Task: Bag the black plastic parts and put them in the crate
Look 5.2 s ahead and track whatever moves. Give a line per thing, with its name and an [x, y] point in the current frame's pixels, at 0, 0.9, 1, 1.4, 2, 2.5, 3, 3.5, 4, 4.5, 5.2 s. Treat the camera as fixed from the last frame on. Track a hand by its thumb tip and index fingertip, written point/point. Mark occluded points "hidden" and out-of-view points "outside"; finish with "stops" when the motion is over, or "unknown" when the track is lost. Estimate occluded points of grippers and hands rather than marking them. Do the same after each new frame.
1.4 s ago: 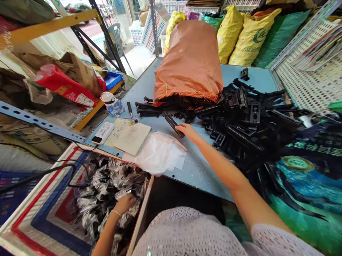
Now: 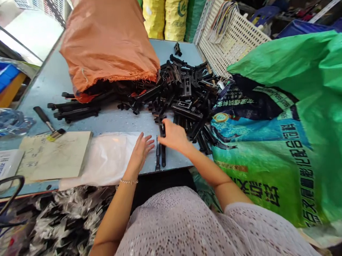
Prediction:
black plastic part: [161, 146] [155, 155] [155, 155] [155, 155] [155, 155] [155, 155] [155, 155] [155, 155] [155, 155] [155, 155] [173, 142]
black plastic part: hidden [142, 148] [152, 150] [157, 153] [157, 153] [157, 153] [157, 153] [157, 153] [157, 153] [157, 153] [166, 148]
black plastic part: hidden hidden [153, 112] [132, 144] [131, 151] [156, 153] stops
black plastic part: hidden hidden hidden hidden hidden [137, 91] [129, 148] [137, 153] [151, 148] stops
black plastic part: hidden hidden hidden hidden hidden hidden hidden hidden [142, 128] [132, 150] [141, 150]
left hand: [146, 138]/[149, 134] [151, 146]/[142, 138] [157, 150]/[146, 140] [129, 133]/[143, 134] [134, 144]/[133, 137] [144, 148]/[137, 141] [127, 141]/[130, 137] [143, 147]/[133, 141] [131, 140]/[137, 136] [134, 145]/[135, 144] [142, 144]/[139, 138]
right hand: [160, 136]/[162, 124] [155, 130]/[152, 131] [160, 119]/[154, 117] [145, 158]/[141, 150] [144, 153]/[150, 156] [142, 100]/[142, 95] [128, 124]/[136, 133] [144, 123]/[149, 123] [148, 139]/[147, 125] [134, 133]/[142, 145] [167, 154]/[163, 143]

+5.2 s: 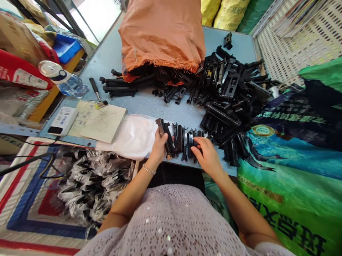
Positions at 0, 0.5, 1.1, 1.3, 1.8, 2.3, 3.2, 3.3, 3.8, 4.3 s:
black plastic part: [202, 139] [207, 149] stops
black plastic part: [178, 139] [178, 139] [178, 139] [178, 139] [178, 139] [178, 139] [178, 139] [177, 141] [158, 124] [140, 141]
black plastic part: [166, 137] [163, 131] [136, 126] [136, 126] [143, 135] [134, 136] hidden hidden hidden hidden
clear plastic bag: hidden [140, 135] [135, 141] [134, 142] [134, 139] [133, 135] hidden hidden hidden hidden
clear plastic bag: hidden hidden hidden hidden hidden hidden hidden hidden [139, 136] [135, 142]
left hand: [169, 132]/[166, 126] [136, 137]/[135, 138] [134, 140]/[127, 141] [128, 141]/[125, 143] [123, 143]/[128, 132] [137, 160]/[142, 141] unknown
right hand: [190, 149]/[188, 137] [165, 141]/[164, 138] [140, 133]/[138, 134] [139, 133]/[138, 135] [147, 141]/[142, 147] [138, 142]/[139, 147] [178, 142]/[170, 139] [185, 134]/[174, 131] [164, 134]/[162, 130] [143, 147]/[146, 146]

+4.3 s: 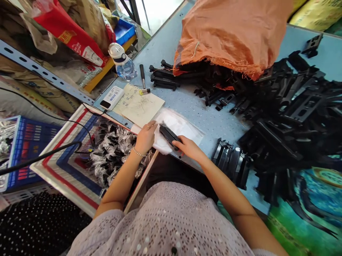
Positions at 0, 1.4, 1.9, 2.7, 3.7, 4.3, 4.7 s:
black plastic part: [234, 165] [234, 165] [234, 165] [234, 165] [237, 165] [204, 132] [172, 120]
black plastic part: [222, 156] [222, 158] [212, 150] [174, 135] hidden hidden hidden
clear plastic bag: hidden hidden hidden hidden hidden [172, 131] [167, 135]
left hand: [153, 132]/[159, 124] [130, 143]/[128, 146] [166, 130]/[163, 131] [158, 138]/[165, 126] unknown
right hand: [172, 143]/[174, 144] [220, 154]/[223, 158] [214, 153]/[213, 152] [170, 137]/[167, 141] [236, 159]/[225, 150] [201, 144]/[201, 138] [170, 127]/[169, 128]

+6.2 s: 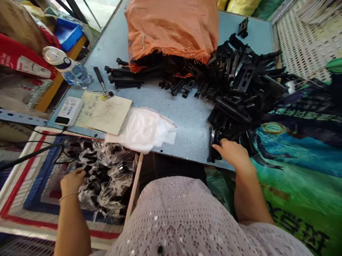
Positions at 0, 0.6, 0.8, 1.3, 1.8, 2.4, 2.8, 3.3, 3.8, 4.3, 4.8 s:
black plastic part: [215, 146] [171, 125] [150, 119] [140, 133] [132, 136] hidden hidden hidden hidden hidden hidden
black plastic part: hidden hidden hidden hidden hidden [176, 88] [166, 130] [171, 131] [191, 136] [201, 142] [201, 142]
black plastic part: hidden hidden hidden hidden hidden hidden hidden hidden [189, 93] [177, 125] [178, 123]
clear plastic bag: hidden [147, 129] [144, 131] [138, 132] [135, 133] hidden hidden hidden hidden hidden hidden
left hand: [88, 170]/[87, 174] [143, 128]/[142, 129] [139, 126]/[135, 128] [127, 131]/[128, 117] [152, 161]/[156, 148] [109, 158]/[105, 162] [161, 121]/[166, 121] [168, 120]/[168, 119] [191, 131]/[184, 120] [173, 117]/[177, 120] [181, 133]/[173, 125]
right hand: [212, 145]/[217, 145] [175, 132]/[171, 126] [155, 125]/[153, 124] [149, 137]/[145, 136] [147, 151]/[143, 143] [175, 87]/[173, 95] [171, 142]/[171, 153] [172, 148]/[174, 150] [185, 87]/[185, 96] [179, 106]/[182, 114] [178, 116]/[182, 117]

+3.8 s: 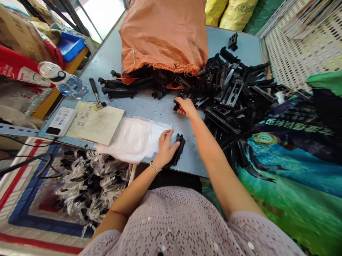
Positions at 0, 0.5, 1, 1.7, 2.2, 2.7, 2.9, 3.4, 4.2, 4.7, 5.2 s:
black plastic part: [178, 149] [184, 158] [184, 158] [184, 158] [184, 158] [184, 158] [184, 158] [184, 158] [184, 158] [190, 162] [200, 152]
black plastic part: [179, 105] [163, 139] [166, 135] [175, 158] [175, 158] [175, 158] [175, 158] [175, 158] [175, 158] [184, 165] [186, 151]
black plastic part: hidden hidden hidden [156, 140] [165, 153] stops
black plastic part: hidden hidden hidden hidden [197, 97] [166, 129] [157, 136] [160, 146] [159, 151] [158, 155] [158, 155]
black plastic part: hidden hidden hidden hidden hidden hidden [200, 128] [188, 123] [150, 146] [157, 147] [153, 142]
left hand: [181, 143]/[174, 131] [161, 130]/[166, 132] [171, 145]/[164, 136] [160, 134]/[156, 123] [164, 143]/[159, 137] unknown
right hand: [176, 98]/[177, 106] [167, 119]/[171, 125] [168, 127]/[173, 127] [163, 128]/[166, 137] [189, 103]/[187, 104] [170, 119]/[172, 114] [163, 131]/[171, 134] [196, 124]/[195, 120] [158, 140]/[164, 143] [180, 156]/[179, 151] [161, 153]/[161, 149]

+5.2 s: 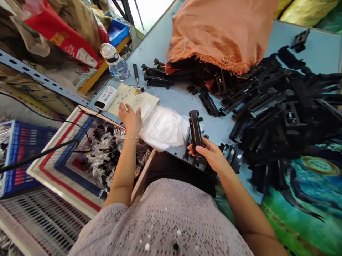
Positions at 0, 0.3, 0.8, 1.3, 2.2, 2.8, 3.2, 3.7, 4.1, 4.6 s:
black plastic part: [191, 148] [191, 148] [191, 148] [191, 148] [191, 148] [191, 148] [191, 148] [194, 143] [198, 144] [165, 116]
black plastic part: [196, 134] [186, 124] [184, 125] [177, 117] [171, 116] [164, 130] [155, 126] hidden hidden hidden
clear plastic bag: hidden hidden hidden [162, 129] [159, 129] [156, 132] [154, 125] hidden hidden hidden
clear plastic bag: hidden hidden hidden hidden hidden hidden hidden hidden [169, 128] [160, 132]
left hand: [145, 110]/[139, 106] [172, 146]/[174, 142] [175, 143]/[175, 136] [158, 124]/[155, 126] [147, 127]/[152, 115] [146, 132]/[145, 114] [159, 152]/[164, 140] [125, 157]/[120, 161] [167, 128]/[166, 129] [151, 125]/[155, 124]
right hand: [194, 146]/[192, 143] [187, 139]/[185, 137] [187, 136]/[184, 136] [180, 127]/[177, 127] [173, 126]/[173, 126] [170, 130]/[164, 135] [159, 148]/[154, 138] [194, 148]/[200, 148] [202, 146]/[201, 146] [164, 121]/[165, 124]

